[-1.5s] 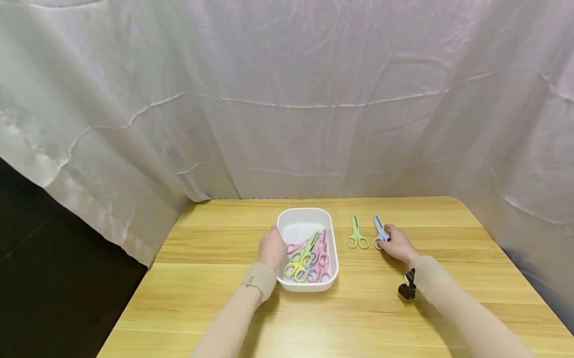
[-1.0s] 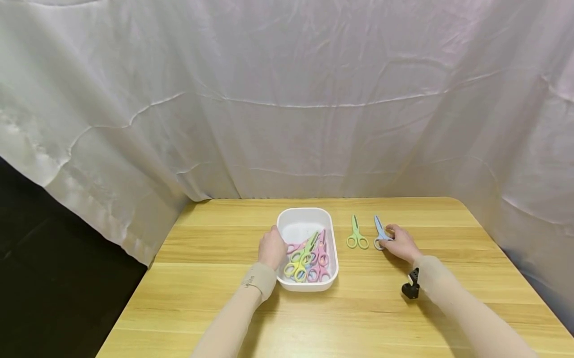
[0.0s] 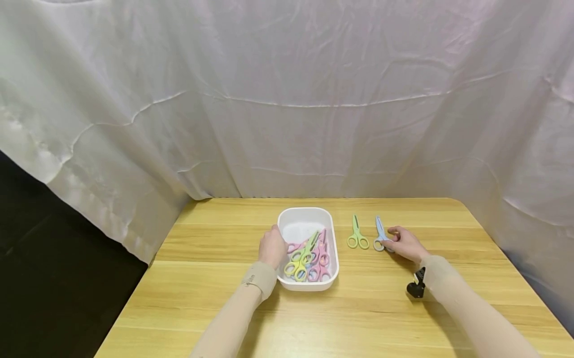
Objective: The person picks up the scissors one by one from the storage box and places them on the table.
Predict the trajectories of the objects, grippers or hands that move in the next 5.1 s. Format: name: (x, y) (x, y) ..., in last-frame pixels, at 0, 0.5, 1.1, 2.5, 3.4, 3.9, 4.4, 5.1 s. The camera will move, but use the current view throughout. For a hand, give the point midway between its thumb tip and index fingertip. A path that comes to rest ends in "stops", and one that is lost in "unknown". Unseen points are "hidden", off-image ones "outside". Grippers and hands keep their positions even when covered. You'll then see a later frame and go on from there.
right hand: (386, 236) (385, 235) (384, 234) (364, 241) (363, 241) (363, 242) (348, 225) (299, 227)

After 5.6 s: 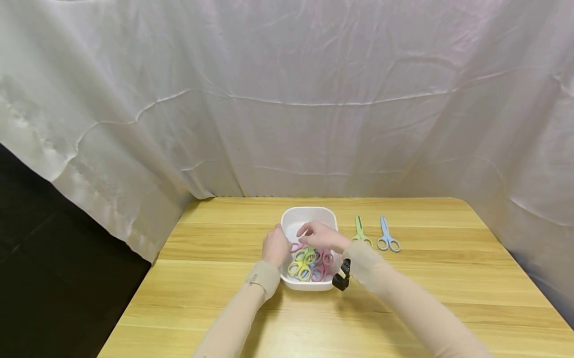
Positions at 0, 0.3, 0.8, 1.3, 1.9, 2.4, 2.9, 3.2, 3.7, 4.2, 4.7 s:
right hand: (300, 240) (303, 245) (307, 251) (305, 253) (303, 252) (304, 254) (304, 255) (305, 254) (305, 253) stops

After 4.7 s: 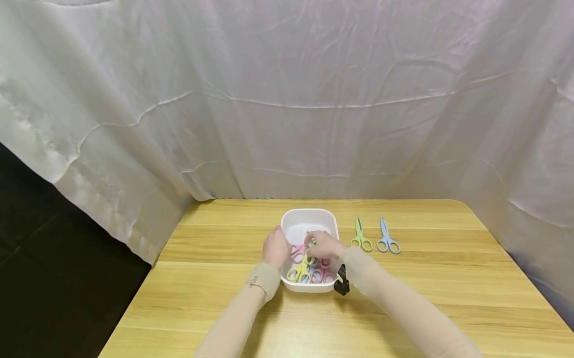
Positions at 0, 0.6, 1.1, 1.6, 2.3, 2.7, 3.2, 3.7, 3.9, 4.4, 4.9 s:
light green scissors: (310, 246) (311, 240) (312, 235) (316, 232) (317, 231) (317, 230) (321, 227) (330, 226) (338, 226) (355, 228) (375, 230)
right hand: (308, 252) (307, 248) (309, 239) (313, 232) (318, 228) (318, 227) (322, 225) (331, 225) (338, 226) (358, 228) (379, 229)

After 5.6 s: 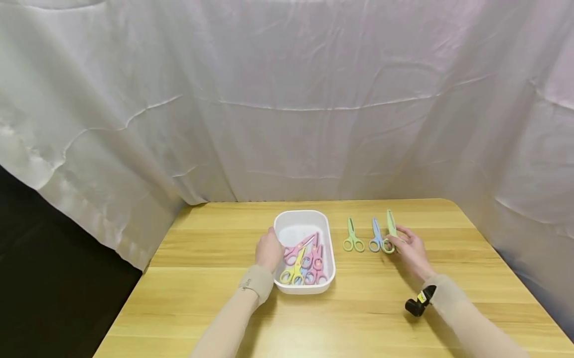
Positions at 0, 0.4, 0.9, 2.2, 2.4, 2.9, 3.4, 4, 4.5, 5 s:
light green scissors: (392, 231) (409, 230) (414, 236) (407, 236) (406, 235) stops
right hand: (393, 230) (408, 229) (412, 236) (407, 235) (407, 234) (406, 232) (405, 232) stops

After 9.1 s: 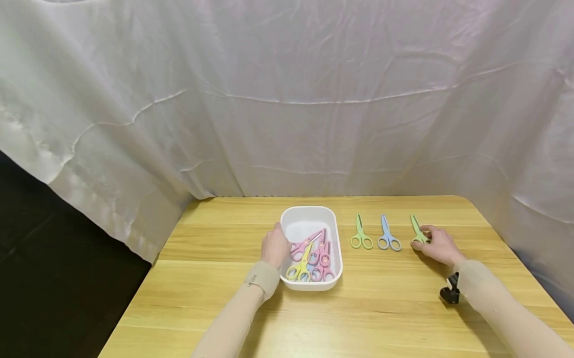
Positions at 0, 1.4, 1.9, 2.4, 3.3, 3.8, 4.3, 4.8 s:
right hand: (417, 234) (370, 222) (322, 230) (309, 238) (312, 254) stops

